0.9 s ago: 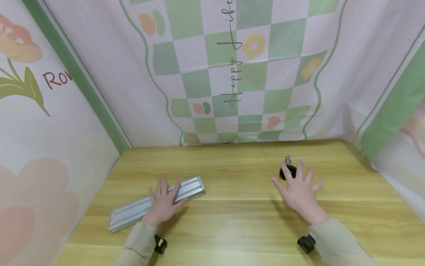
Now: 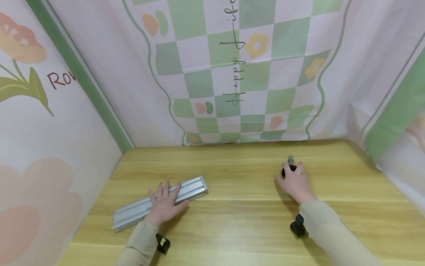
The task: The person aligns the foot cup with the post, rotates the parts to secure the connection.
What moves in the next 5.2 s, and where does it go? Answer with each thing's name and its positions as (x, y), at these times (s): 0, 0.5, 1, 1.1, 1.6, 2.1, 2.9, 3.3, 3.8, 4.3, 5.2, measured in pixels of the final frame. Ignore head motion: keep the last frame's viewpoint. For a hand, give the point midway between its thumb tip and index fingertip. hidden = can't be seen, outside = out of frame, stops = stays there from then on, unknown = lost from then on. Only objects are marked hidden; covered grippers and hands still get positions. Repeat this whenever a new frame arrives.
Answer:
silver aluminum profile post: (158, 204) (158, 204) (158, 204) (158, 204) (158, 204) (159, 203) (187, 184) (212, 168) (231, 164) (246, 167) (239, 172)
black foot cup with threaded stem: (290, 168) (291, 169) (284, 165) (282, 165) (275, 172) (272, 182) (276, 187) (278, 186) (281, 187) (283, 186) (292, 164)
left hand: (193, 191) (193, 191) (193, 192) (193, 192) (192, 196) (193, 196) (209, 181) (223, 169) (238, 158) (252, 159) (246, 165)
right hand: (288, 169) (291, 170) (286, 166) (284, 165) (277, 170) (279, 179) (284, 181) (286, 179) (289, 178) (293, 177) (305, 154)

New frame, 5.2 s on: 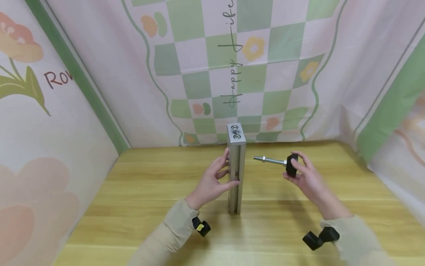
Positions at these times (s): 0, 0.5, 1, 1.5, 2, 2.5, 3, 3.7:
black foot cup with threaded stem: (288, 164) (288, 127) (280, 121) (279, 106) (269, 98) (255, 95) (245, 93) (236, 94)
right hand: (300, 155) (304, 118) (295, 109) (291, 92) (279, 87) (257, 86) (244, 84) (234, 88)

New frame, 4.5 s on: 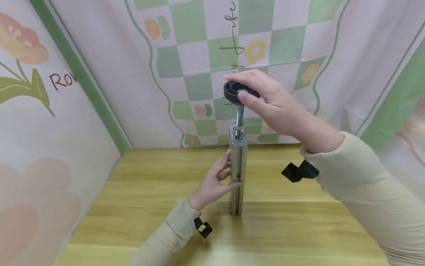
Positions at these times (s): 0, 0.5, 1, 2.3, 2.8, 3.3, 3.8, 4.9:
right hand: (242, 86) (254, 78) (256, 83) (251, 89) (250, 94) (253, 96) (258, 78) (261, 86)

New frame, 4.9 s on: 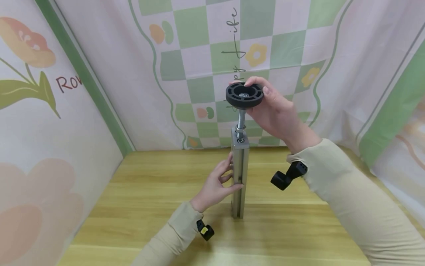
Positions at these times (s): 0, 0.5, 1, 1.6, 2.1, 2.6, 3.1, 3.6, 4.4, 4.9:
right hand: (262, 89) (259, 92) (255, 98) (255, 95) (254, 96) (256, 82) (258, 86) (258, 91) (254, 92) (255, 97)

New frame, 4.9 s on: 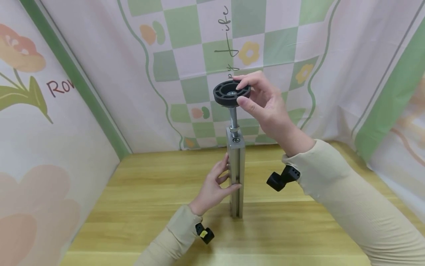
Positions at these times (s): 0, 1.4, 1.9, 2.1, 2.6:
right hand: (247, 95) (242, 95) (254, 84) (247, 82) (243, 83)

